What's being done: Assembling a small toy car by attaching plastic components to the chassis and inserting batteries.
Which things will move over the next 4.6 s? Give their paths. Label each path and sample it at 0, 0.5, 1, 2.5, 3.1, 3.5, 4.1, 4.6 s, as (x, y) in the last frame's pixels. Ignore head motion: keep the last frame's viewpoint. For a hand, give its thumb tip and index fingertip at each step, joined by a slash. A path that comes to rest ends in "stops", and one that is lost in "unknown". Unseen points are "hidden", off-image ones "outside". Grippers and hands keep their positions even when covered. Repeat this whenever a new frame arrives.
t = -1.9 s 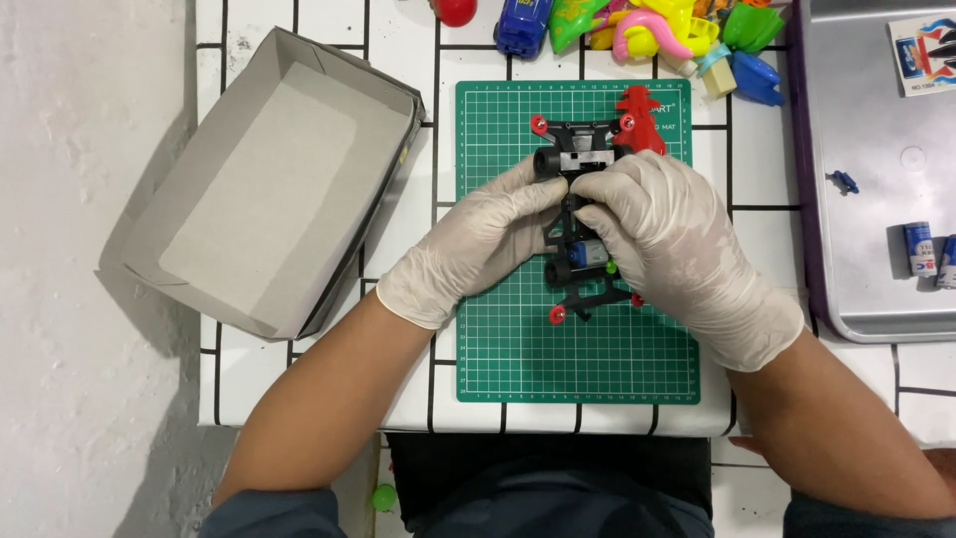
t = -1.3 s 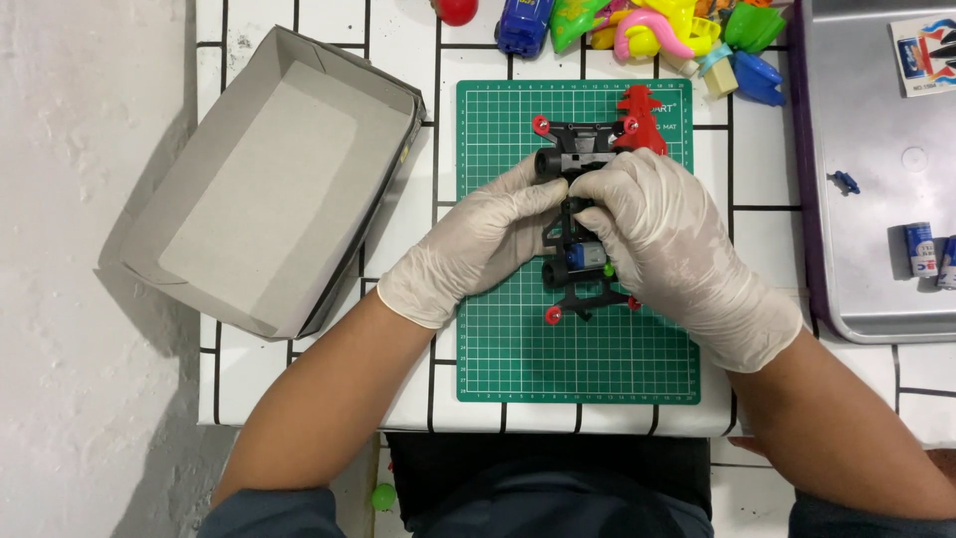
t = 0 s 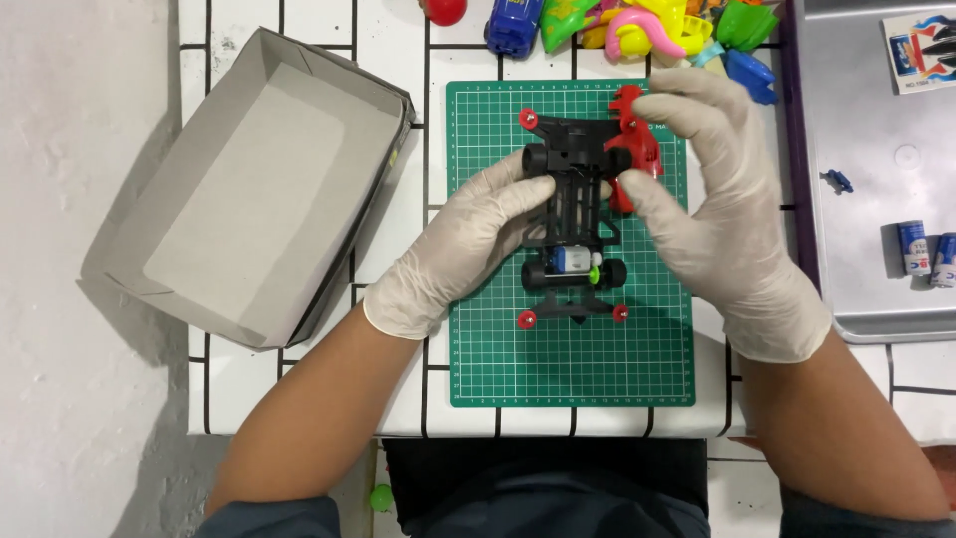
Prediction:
black toy car chassis with red rollers: (574, 214) (580, 232) (551, 214) (582, 197) (563, 180) (564, 185) stops
blue and white AA battery: (913, 248) (913, 248) (913, 248) (913, 248) (924, 228) (932, 216) (612, 152) (567, 179)
left hand: (552, 183)/(583, 160) (571, 195)/(595, 184) (552, 176)/(546, 158) (555, 175)/(580, 147) (538, 164)/(571, 147) (541, 161)/(573, 143) (536, 164)/(558, 137) (540, 168)/(567, 136)
right hand: (623, 166)/(643, 104) (606, 195)/(584, 145) (605, 174)/(607, 126) (609, 163)/(634, 134) (882, 200)/(899, 182) (921, 212)/(933, 202) (618, 165)/(623, 138) (587, 201)/(581, 170)

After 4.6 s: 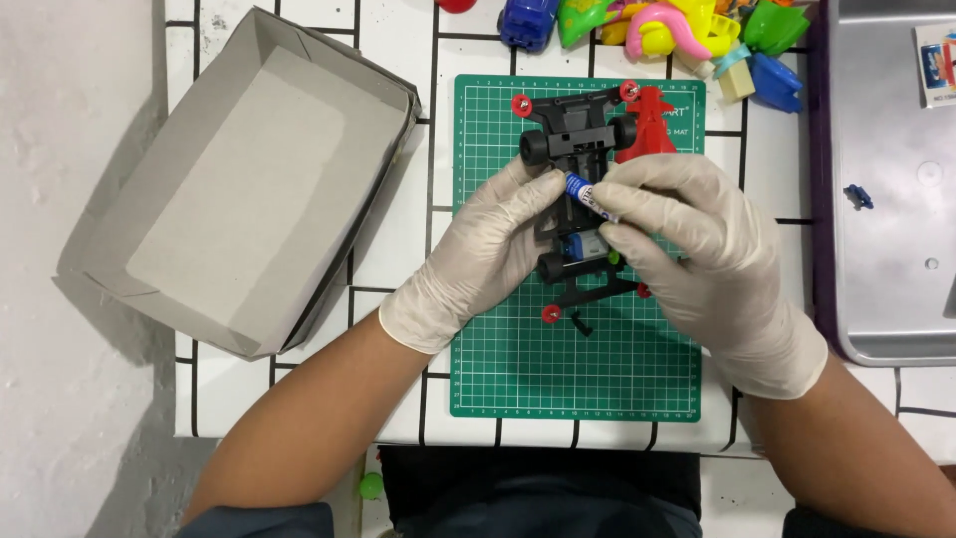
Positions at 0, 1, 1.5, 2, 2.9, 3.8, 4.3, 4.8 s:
black toy car chassis with red rollers: (584, 202) (585, 199) (584, 194) (587, 184) (583, 182) (580, 183) (585, 187) (595, 218)
blue and white AA battery: (592, 199) (578, 188) (573, 184) (576, 177) (569, 172) (566, 173) (571, 180) (594, 210)
left hand: (557, 179)/(586, 145) (559, 183)/(584, 142) (562, 177)/(585, 143) (572, 183)/(592, 141) (570, 185)/(582, 134) (569, 181)/(580, 139) (576, 188)/(584, 155) (603, 214)/(603, 186)
right hand: (607, 217)/(604, 187) (593, 215)/(631, 170) (587, 211)/(619, 179) (584, 202)/(613, 182) (582, 191)/(599, 181) (578, 190)/(591, 181) (626, 186)/(626, 175) (628, 175)/(627, 119)

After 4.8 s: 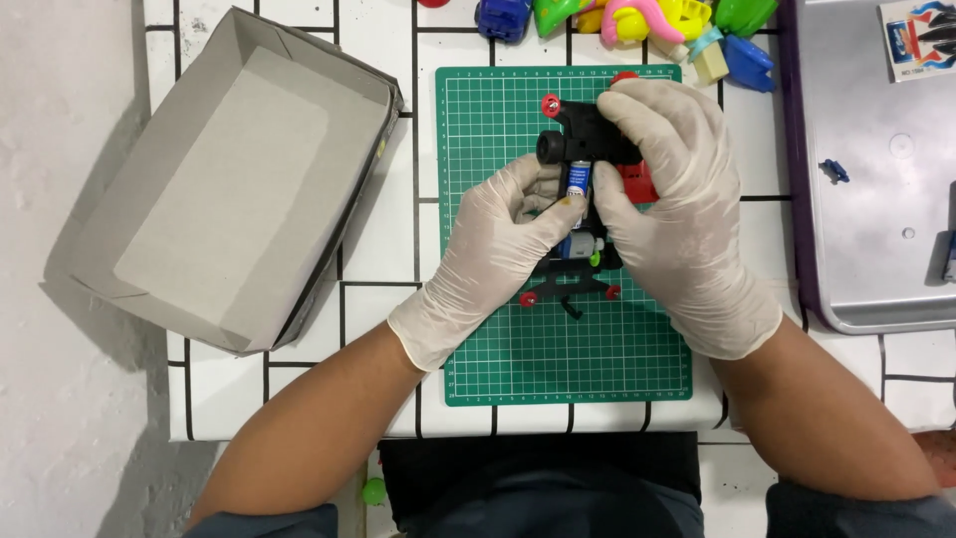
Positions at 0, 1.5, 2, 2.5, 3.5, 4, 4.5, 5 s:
black toy car chassis with red rollers: (580, 202) (560, 177) (546, 165) (555, 166) (559, 177) stops
blue and white AA battery: (577, 191) (548, 168) (536, 158) (540, 157) (550, 174) stops
blue and white AA battery: (952, 263) (948, 246) (734, 185) (616, 160) (566, 176) stops
left hand: (587, 198)/(586, 171) (554, 179)/(559, 137) (540, 170)/(540, 126) (546, 168)/(547, 127) (559, 184)/(553, 145) stops
right hand: (609, 157)/(605, 101) (924, 251)/outside (742, 190)/(741, 165) (634, 138)/(622, 111) (571, 172)/(587, 147) stops

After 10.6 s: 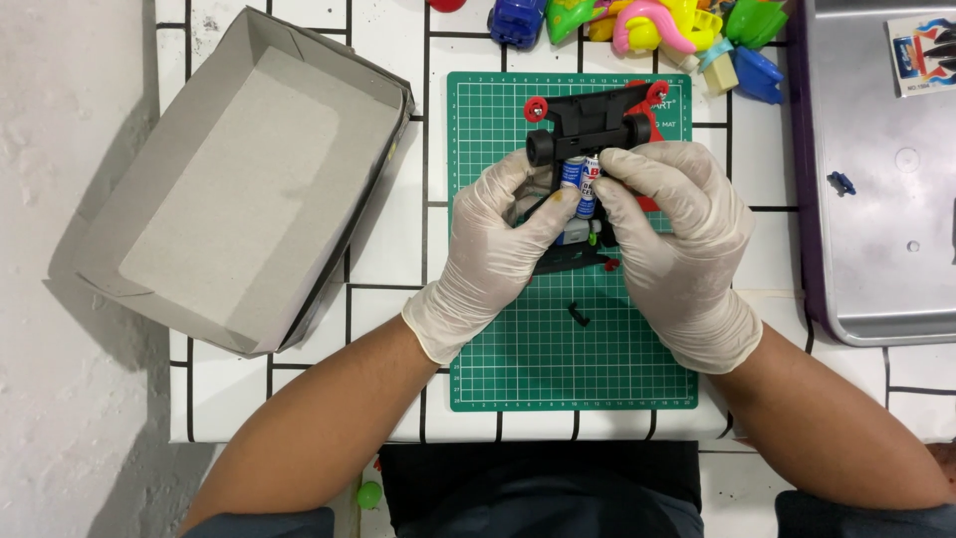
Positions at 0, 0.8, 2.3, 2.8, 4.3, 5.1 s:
black toy car chassis with red rollers: (580, 185) (579, 181) (592, 198) (593, 191) (558, 180) (541, 149)
blue and white AA battery: (571, 182) (571, 175) (591, 184) (596, 179) outside outside
blue and white AA battery: (589, 187) (600, 185) (642, 208) (646, 201) hidden (937, 293)
left hand: (577, 193)/(569, 146) (575, 190)/(570, 145) (578, 184)/(584, 156) (583, 179)/(581, 152) (531, 161)/(561, 120) (517, 131)/(550, 108)
right hand: (600, 171)/(613, 155) (602, 178)/(619, 172) (578, 209)/(599, 213) (581, 207)/(598, 204) (940, 218)/outside (581, 221)/(588, 175)

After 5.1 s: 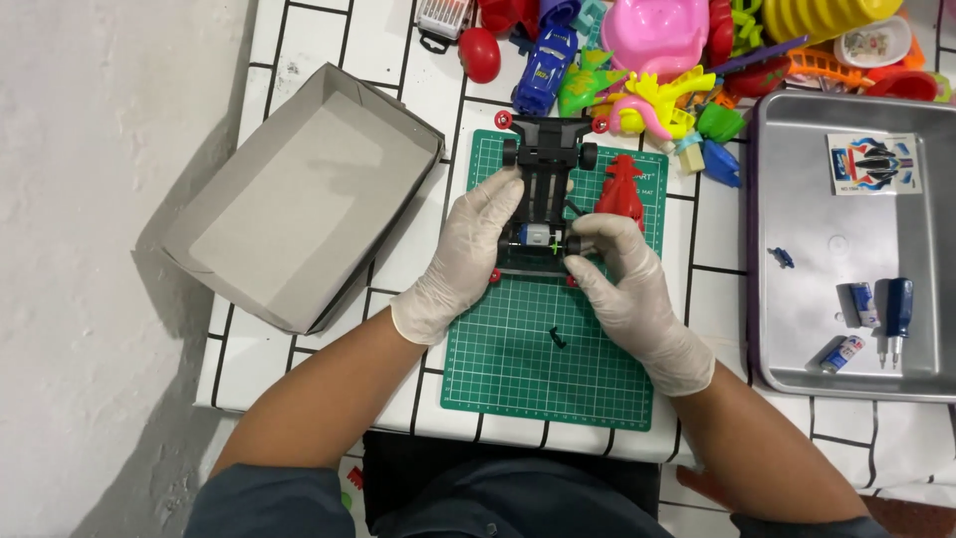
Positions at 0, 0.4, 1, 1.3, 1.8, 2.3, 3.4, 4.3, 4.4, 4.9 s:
black toy car chassis with red rollers: (542, 197) (545, 197) (543, 202) (546, 204) (544, 201) (529, 187) (580, 264) (551, 212) (542, 204) (542, 204)
left hand: (526, 182)/(552, 168) (539, 200)/(567, 183) (528, 197)/(563, 182) (536, 197)/(568, 182) (530, 188)/(562, 173) (513, 173)/(538, 157) (581, 255)/(600, 238) (538, 195)/(575, 191) (522, 189)/(526, 174) (515, 191)/(523, 179)
right hand: (569, 258)/(578, 222) (583, 251)/(590, 226) (584, 259)/(586, 229) (586, 256)/(580, 243) (574, 267)/(572, 240) (640, 216)/(636, 185) (595, 242)/(594, 187) (632, 219)/(620, 196) (607, 232)/(597, 202) (602, 207)/(609, 203)

